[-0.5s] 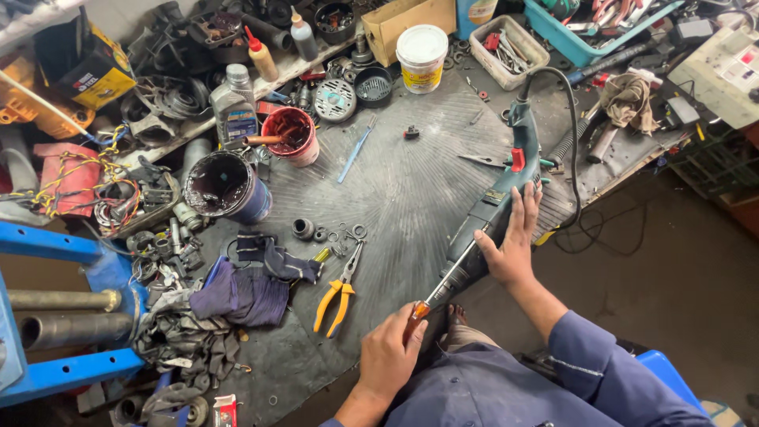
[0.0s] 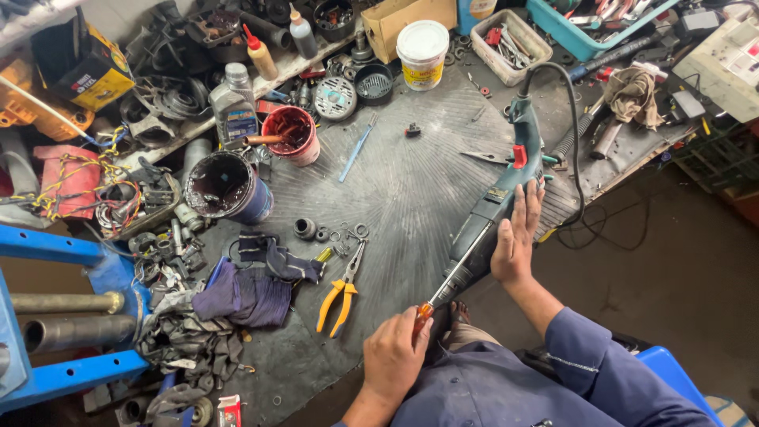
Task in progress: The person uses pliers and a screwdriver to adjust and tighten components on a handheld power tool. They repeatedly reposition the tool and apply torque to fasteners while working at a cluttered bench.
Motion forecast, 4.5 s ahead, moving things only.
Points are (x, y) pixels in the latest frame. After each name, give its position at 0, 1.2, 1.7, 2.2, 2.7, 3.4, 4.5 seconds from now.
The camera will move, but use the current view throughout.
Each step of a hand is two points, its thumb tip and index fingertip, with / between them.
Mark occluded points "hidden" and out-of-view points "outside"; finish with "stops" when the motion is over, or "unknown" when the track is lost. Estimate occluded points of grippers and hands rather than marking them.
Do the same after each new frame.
orange-handled long screwdriver: (447, 282) (449, 276) (448, 277) (431, 288) (418, 285) (411, 288) (416, 280)
left hand: (430, 322)/(420, 314) (429, 317)/(418, 310) (431, 319)/(412, 320) (417, 317)/(410, 323) (398, 308)/(395, 311) stops
right hand: (501, 218)/(520, 180) (496, 218)/(522, 177) (487, 239)/(514, 197) (468, 286)/(439, 258) (478, 273)/(450, 242) (476, 259)/(446, 236) (484, 249)/(467, 219)

